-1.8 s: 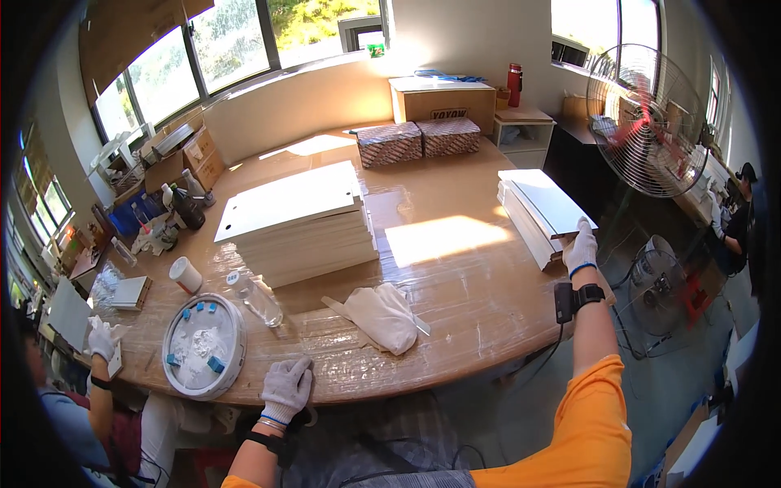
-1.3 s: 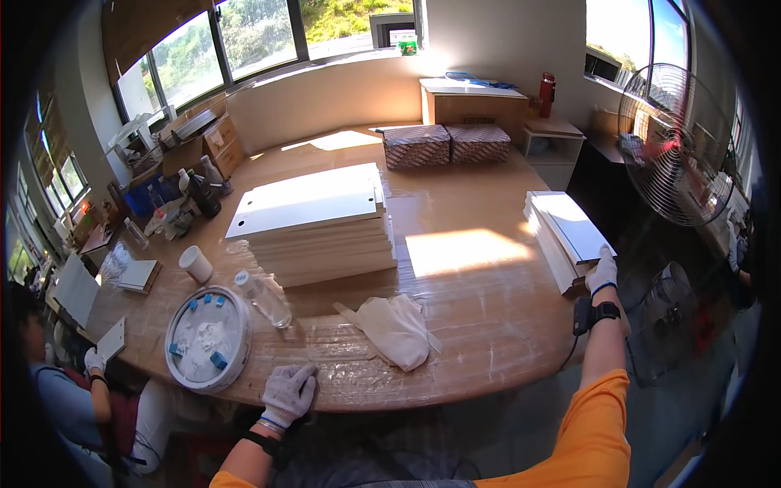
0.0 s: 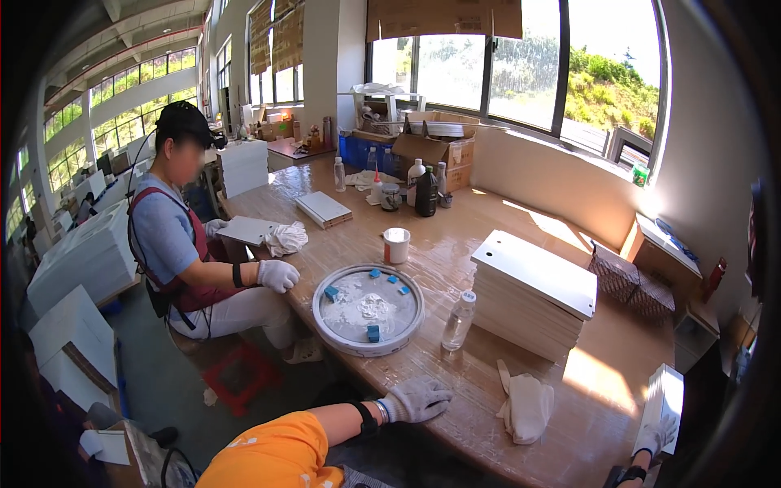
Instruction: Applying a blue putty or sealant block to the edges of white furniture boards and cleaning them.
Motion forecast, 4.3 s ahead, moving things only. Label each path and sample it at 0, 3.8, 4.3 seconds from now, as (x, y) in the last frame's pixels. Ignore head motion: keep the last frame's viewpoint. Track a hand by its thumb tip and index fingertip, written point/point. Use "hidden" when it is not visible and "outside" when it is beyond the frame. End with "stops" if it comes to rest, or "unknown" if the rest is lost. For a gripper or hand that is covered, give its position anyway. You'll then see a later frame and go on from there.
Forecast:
left hand: (447, 405)/(451, 395) (426, 391)/(429, 385) (423, 389)/(427, 383)

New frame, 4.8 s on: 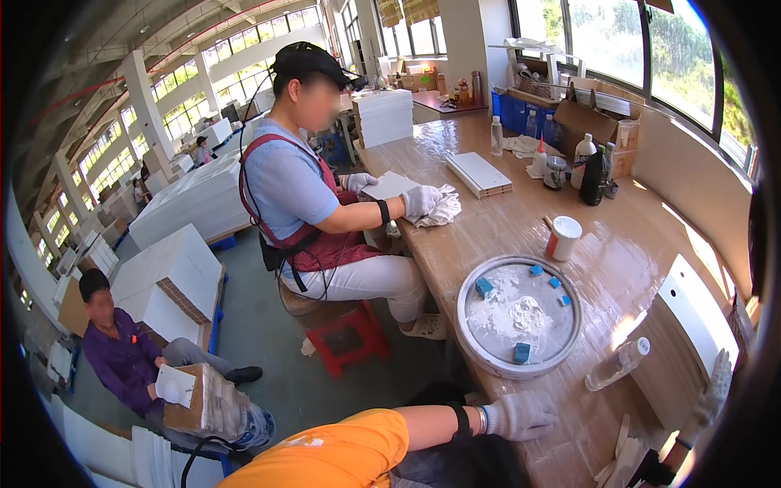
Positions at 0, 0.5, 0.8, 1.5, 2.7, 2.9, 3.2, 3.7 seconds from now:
white furniture board with holes: (698, 312) (698, 312) (698, 312) (705, 310) (518, 459) (532, 455) (550, 470) (552, 476)
white cleaning cloth: (622, 459) (622, 459) (622, 459) (622, 459) (622, 459) (631, 470) (647, 479) outside
left hand: (553, 432)/(559, 425) (552, 432)/(560, 424) (554, 430)/(561, 422) (549, 431)/(558, 422) (484, 415)/(495, 420) (487, 415)/(499, 421) (521, 419)/(530, 424) (536, 430)/(543, 431)

